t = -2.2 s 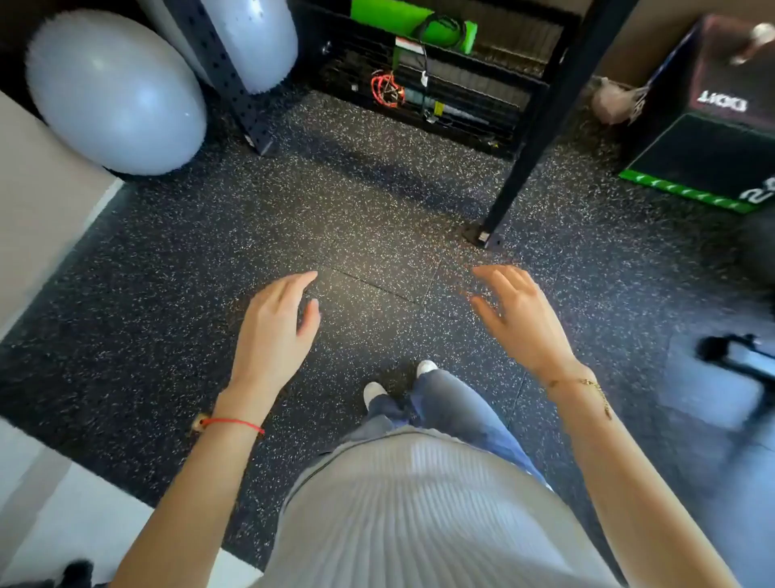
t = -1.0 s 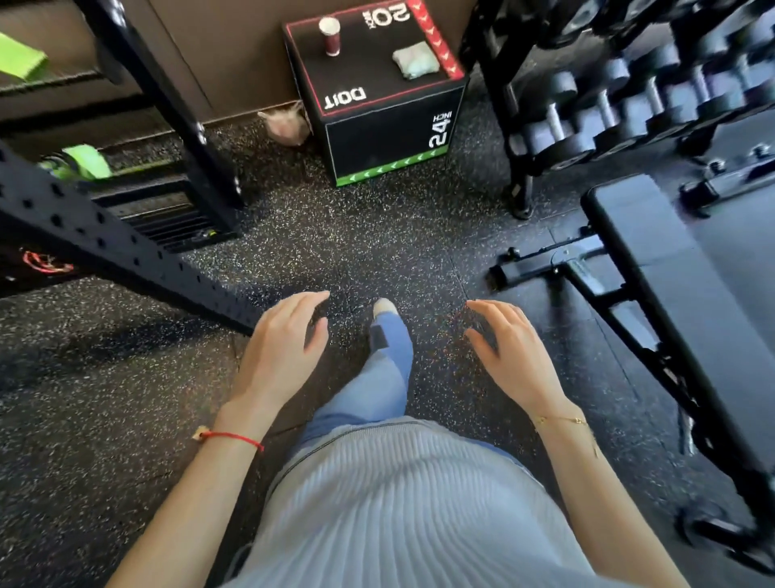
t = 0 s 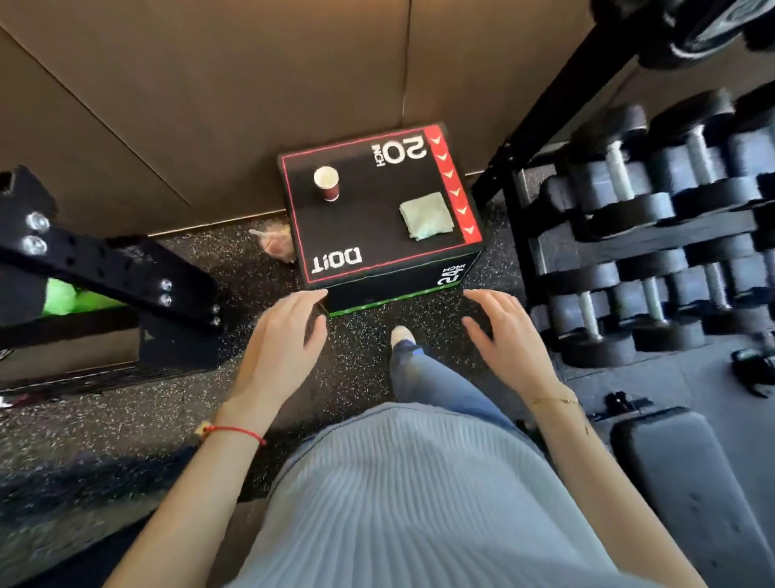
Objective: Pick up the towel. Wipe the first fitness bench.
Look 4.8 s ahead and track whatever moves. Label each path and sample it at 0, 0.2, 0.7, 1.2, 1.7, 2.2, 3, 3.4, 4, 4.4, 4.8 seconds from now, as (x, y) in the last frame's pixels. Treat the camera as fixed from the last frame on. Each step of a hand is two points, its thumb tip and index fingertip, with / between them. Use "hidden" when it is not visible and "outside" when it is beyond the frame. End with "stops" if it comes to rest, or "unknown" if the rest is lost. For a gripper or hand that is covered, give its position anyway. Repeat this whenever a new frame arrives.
light green towel: (426, 216) (426, 216) (426, 216) (425, 216) (424, 222) (482, 223) (586, 478) outside outside outside outside
left hand: (319, 319)/(323, 292) (341, 229)/(341, 209) (368, 192)/(368, 182) (374, 230)/(373, 220) (375, 223)/(376, 214) (404, 202)/(411, 188) (509, 359)/(529, 347) outside/(700, 574) outside outside outside
right hand: (469, 320)/(469, 294) (470, 232)/(469, 210) (442, 187)/(447, 172) (413, 220)/(423, 206) (432, 221)/(427, 212) (492, 228)/(495, 207) (593, 502)/(619, 486) outside outside outside outside

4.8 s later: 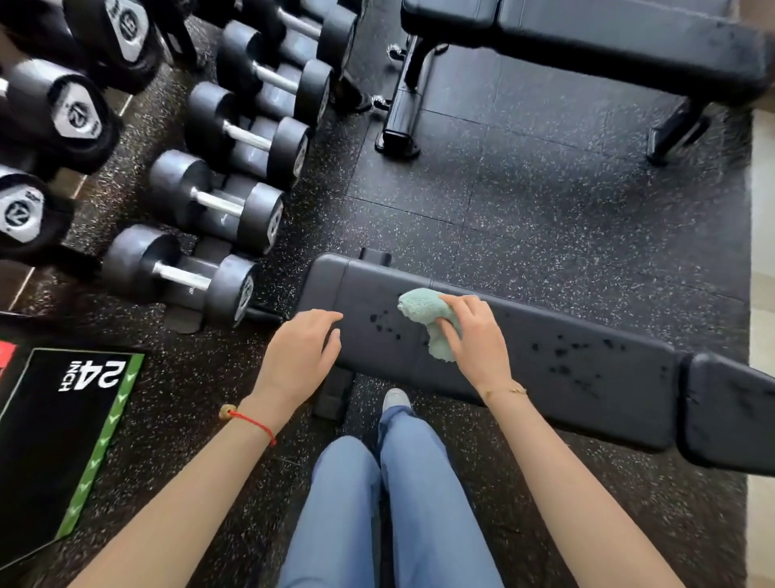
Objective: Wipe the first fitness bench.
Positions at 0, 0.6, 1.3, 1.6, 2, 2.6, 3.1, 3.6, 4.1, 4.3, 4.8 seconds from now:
light green towel: (434, 318) (377, 330) (379, 301) (385, 328) (371, 351) (340, 284) (335, 279) (384, 299) (380, 335) (381, 365) (369, 365)
left hand: (333, 334)/(336, 317) (331, 328)/(332, 309) (320, 327)/(320, 302) (319, 326)/(319, 302) (313, 325)/(308, 304) (303, 338)/(295, 315) (303, 339)/(294, 316) (318, 325)/(313, 302) (318, 328)/(316, 306) (302, 345)/(298, 324) (294, 355)/(290, 334)
right hand: (444, 322)/(444, 300) (380, 331)/(381, 318) (366, 302)/(368, 277) (383, 331)/(381, 307) (364, 355)/(357, 331) (329, 288)/(326, 265) (322, 282)/(320, 259) (369, 300)/(371, 276) (369, 340)/(365, 316) (371, 379)/(368, 351) (360, 378)/(356, 352)

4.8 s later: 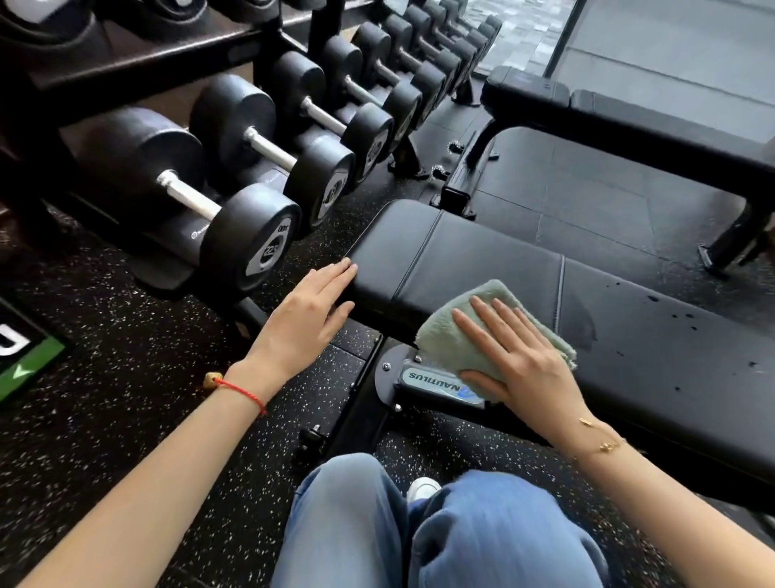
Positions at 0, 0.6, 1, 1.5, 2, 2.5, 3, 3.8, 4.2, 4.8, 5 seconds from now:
light green towel: (487, 337) (461, 316) (503, 283) (448, 229) (544, 266) (562, 280) (575, 296) (557, 373) (576, 381) (569, 376) (640, 362)
left hand: (349, 304)/(353, 264) (358, 291)/(356, 260) (394, 267)/(391, 240) (393, 268)/(393, 242) (399, 265)/(393, 240) (457, 283)/(458, 253) stops
right hand: (462, 365)/(465, 310) (425, 339)/(434, 281) (479, 280)/(486, 248) (432, 223)/(433, 198) (524, 261)/(531, 234) (540, 272)/(547, 245) (546, 293)/(556, 262) (523, 379)/(529, 327) (534, 386)/(547, 336) (540, 384)/(549, 337) (609, 343)/(618, 314)

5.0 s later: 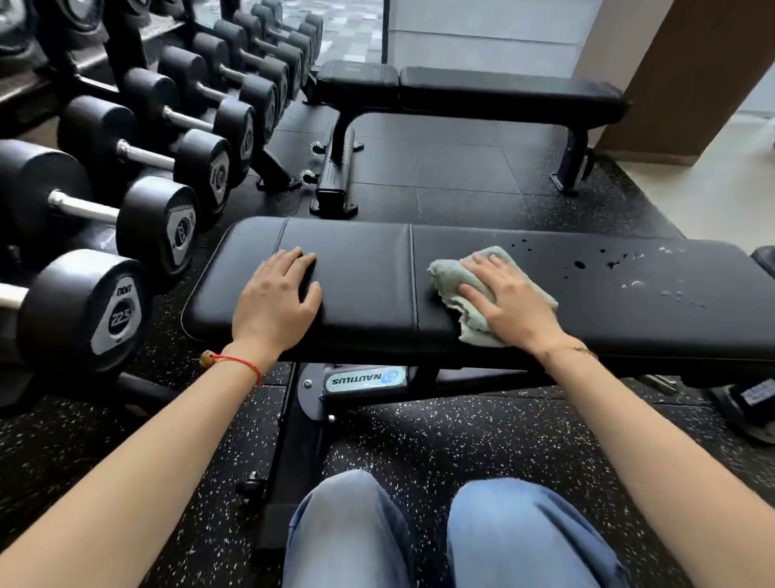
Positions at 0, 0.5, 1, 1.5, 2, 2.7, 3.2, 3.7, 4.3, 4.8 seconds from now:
light green towel: (489, 293) (529, 262) (538, 259) (518, 325) (491, 326) (544, 315) (553, 313) (575, 314) (610, 333) (581, 334)
left hand: (313, 283)/(308, 254) (371, 281)/(362, 251) (393, 283)/(383, 256) (394, 284)/(383, 255) (394, 284)/(383, 255) (428, 289)/(410, 255) (429, 291)/(413, 258) (455, 291)/(438, 260) (435, 294)/(420, 263) (422, 293)/(406, 263)
right hand: (459, 286)/(463, 258) (504, 255)/(506, 230) (515, 260)/(507, 232) (498, 355)/(475, 305) (470, 363)/(454, 303) (528, 331)/(500, 293) (535, 326)/(508, 292) (558, 326)/(529, 291) (593, 366)/(566, 312) (561, 368)/(551, 304)

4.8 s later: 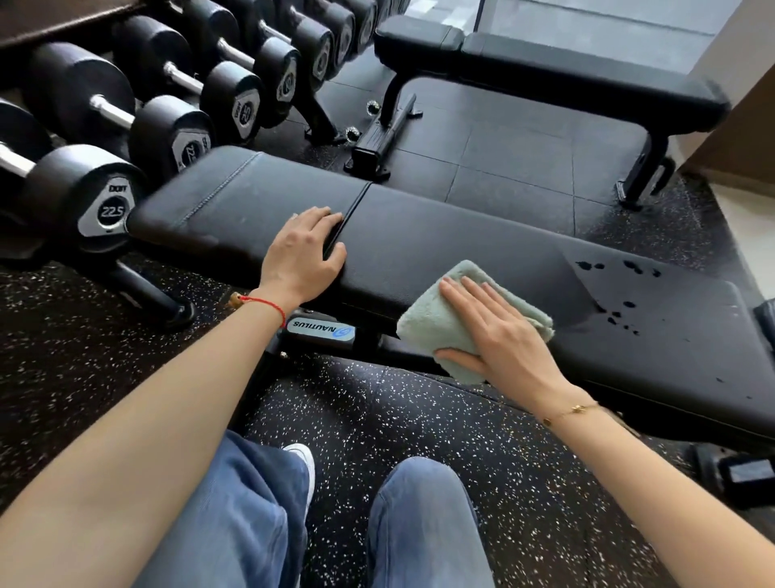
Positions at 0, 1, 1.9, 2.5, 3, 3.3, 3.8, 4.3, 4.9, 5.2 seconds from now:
light green towel: (470, 320) (482, 323) (520, 315) (558, 291) (511, 331) (379, 290) (365, 286) (557, 310) (571, 266) (618, 330)
left hand: (339, 244)/(336, 212) (338, 243)/(335, 212) (391, 258)/(392, 226) (391, 259)/(393, 228) (358, 247)/(359, 215) (308, 237)/(304, 211) (308, 237)/(303, 211) (400, 266)/(405, 234) (450, 278)/(449, 243) (449, 278)/(449, 244)
right hand: (438, 348)/(450, 282) (441, 350)/(454, 288) (493, 319)/(492, 280) (530, 289)/(536, 255) (476, 358)/(480, 296) (351, 318)/(352, 258) (338, 316)/(341, 254) (519, 301)/(531, 265) (545, 254)/(557, 230) (588, 327)/(590, 289)

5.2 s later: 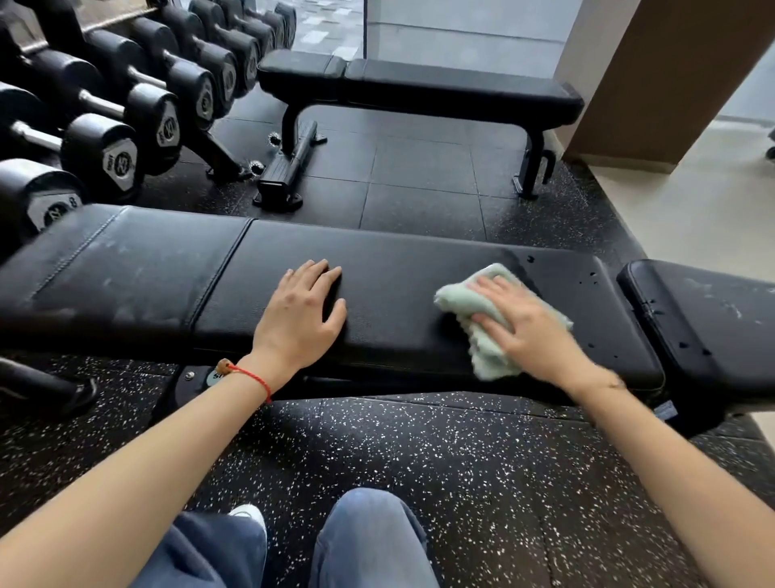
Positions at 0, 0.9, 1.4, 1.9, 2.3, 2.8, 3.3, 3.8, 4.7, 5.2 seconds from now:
light green towel: (500, 318) (482, 351) (498, 352) (480, 338) (444, 300) (452, 299) (390, 334) (308, 287) (272, 320) (277, 325)
left hand: (338, 300)/(334, 266) (337, 301)/(333, 268) (337, 301)/(333, 268) (337, 301)/(334, 267) (337, 301)/(334, 268) (338, 302)/(334, 269) (324, 297)/(326, 265) (193, 286)/(181, 258) stops
right hand: (474, 321)/(471, 284) (452, 390)/(455, 325) (464, 386)/(467, 322) (449, 346)/(449, 303) (415, 305)/(415, 269) (420, 308)/(422, 268) (358, 352)/(355, 300) (274, 296)/(271, 259) (238, 359)/(233, 296) (245, 367)/(240, 300)

